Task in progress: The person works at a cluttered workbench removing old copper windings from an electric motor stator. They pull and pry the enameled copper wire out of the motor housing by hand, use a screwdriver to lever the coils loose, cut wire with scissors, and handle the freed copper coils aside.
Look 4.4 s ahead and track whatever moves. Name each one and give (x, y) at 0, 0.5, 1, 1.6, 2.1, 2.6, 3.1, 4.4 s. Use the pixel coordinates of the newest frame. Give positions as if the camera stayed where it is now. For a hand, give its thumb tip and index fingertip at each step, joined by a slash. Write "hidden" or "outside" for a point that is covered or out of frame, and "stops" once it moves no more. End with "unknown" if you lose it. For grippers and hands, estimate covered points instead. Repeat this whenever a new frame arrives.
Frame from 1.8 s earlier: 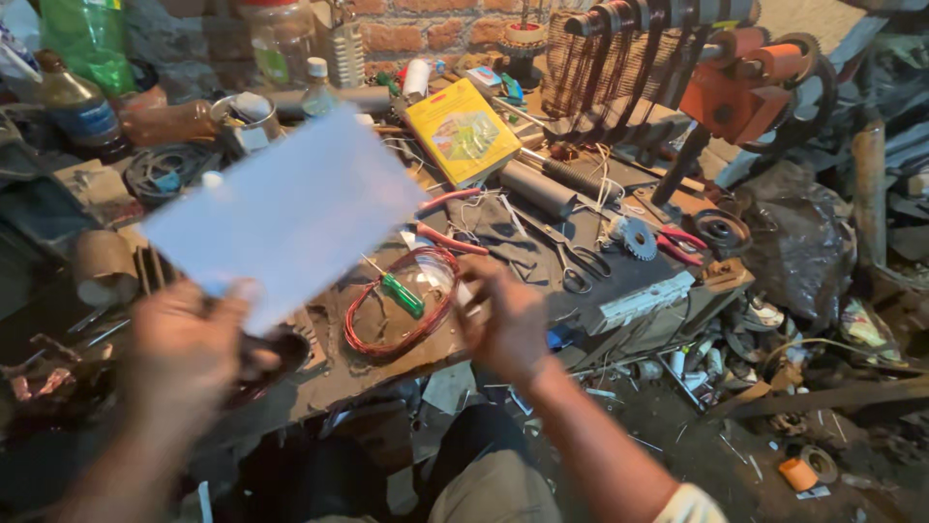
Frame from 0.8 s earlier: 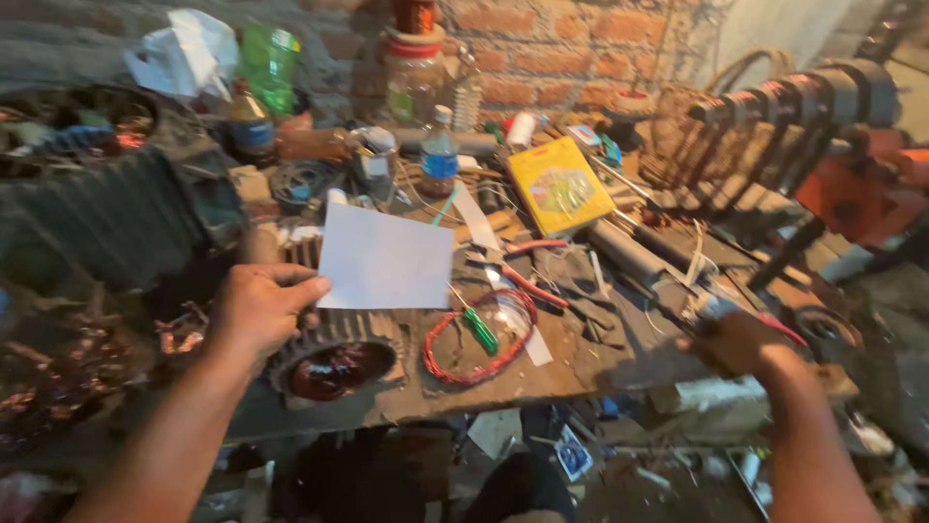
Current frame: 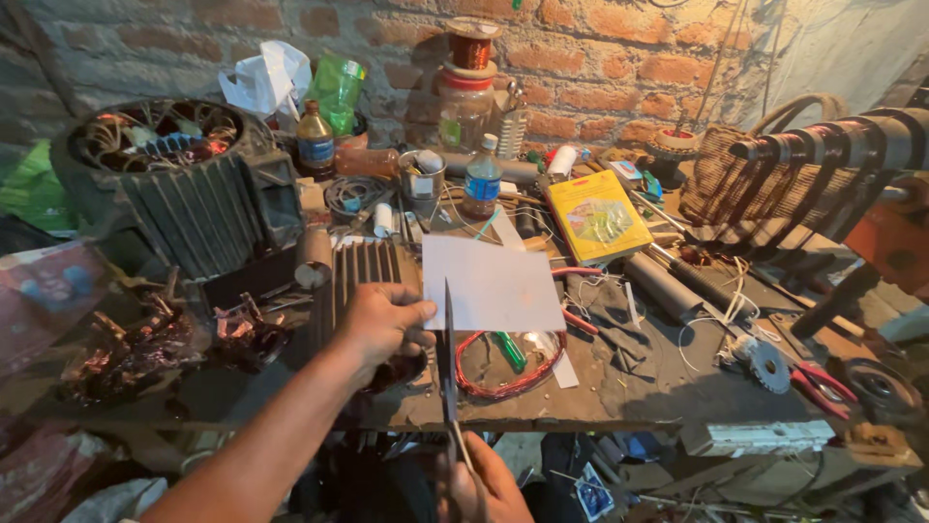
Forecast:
white insulation paper sheet: (491, 285) (505, 295) (499, 309) (499, 301) (491, 304) (504, 304) (508, 309) hidden
large metal scissors: (449, 384) (453, 384) (447, 390) (457, 393) (452, 396) (451, 398) (458, 381) (486, 330)
left hand: (426, 301)/(424, 309) (451, 316)/(449, 327) (440, 287)/(440, 299) (447, 308)/(446, 316) (444, 292)/(441, 305) (445, 270)/(443, 277) (448, 275)/(448, 282) (477, 271)/(482, 274)
right hand: (459, 465)/(445, 441) (447, 455)/(439, 448) (434, 468)/(440, 478) (446, 467)/(444, 474) (442, 479)/(445, 483) (437, 484)/(443, 485) (444, 455)/(444, 459) (486, 362)/(469, 374)

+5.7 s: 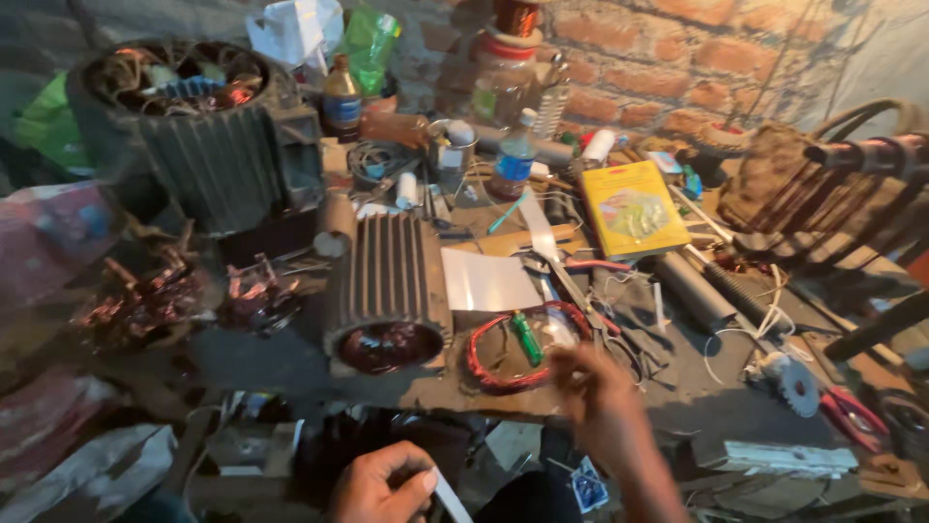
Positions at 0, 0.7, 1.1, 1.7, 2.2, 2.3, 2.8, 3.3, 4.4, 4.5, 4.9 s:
narrow white paper strip: (450, 498) (440, 508) outside outside (443, 502) (437, 481) (421, 481) (416, 484) (405, 507) (400, 505) (412, 430)
left hand: (433, 469)/(434, 475) (431, 505)/(440, 481) outside/(440, 513) outside (401, 514)/(398, 504) (404, 498)/(402, 490) (387, 484)/(381, 480) (381, 486)/(381, 481) outside/(360, 517) (361, 515)/(360, 513) (397, 475)/(389, 418)
right hand: (562, 373)/(558, 361) (454, 519)/(448, 492) outside outside (450, 508)/(444, 494) (447, 502)/(443, 478) (427, 486)/(419, 474) (423, 489)/(416, 478) (413, 518)/(409, 498) (411, 519)/(409, 501) (427, 449)/(423, 435)

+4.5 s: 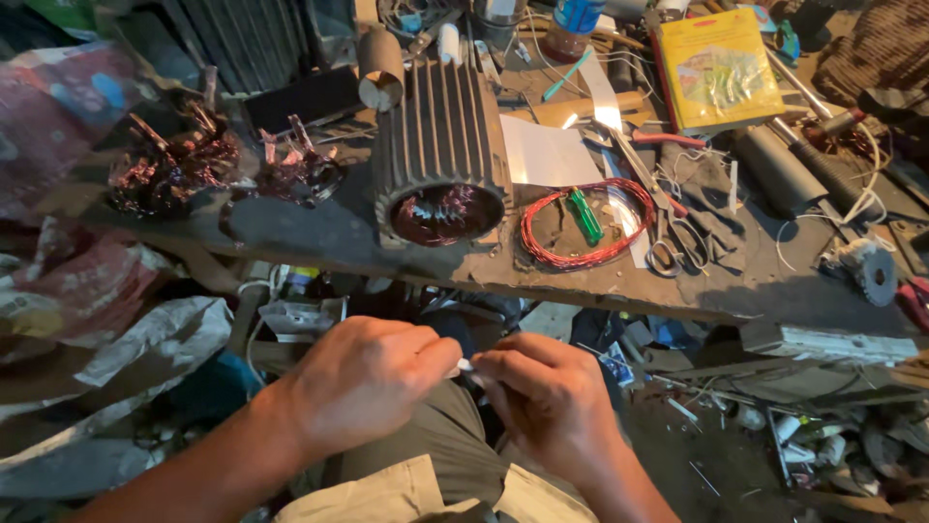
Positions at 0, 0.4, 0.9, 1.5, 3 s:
narrow white paper strip: (464, 365) (469, 300) (447, 235) hidden hidden
left hand: (426, 372)/(427, 370) (453, 341)/(443, 288) (441, 302)/(439, 269) (439, 318)/(425, 330) (470, 132)/(467, 98)
right hand: (475, 378)/(474, 361) (484, 319)/(480, 305) (462, 253)/(471, 247) (453, 254)/(466, 252) (445, 260)/(452, 268)

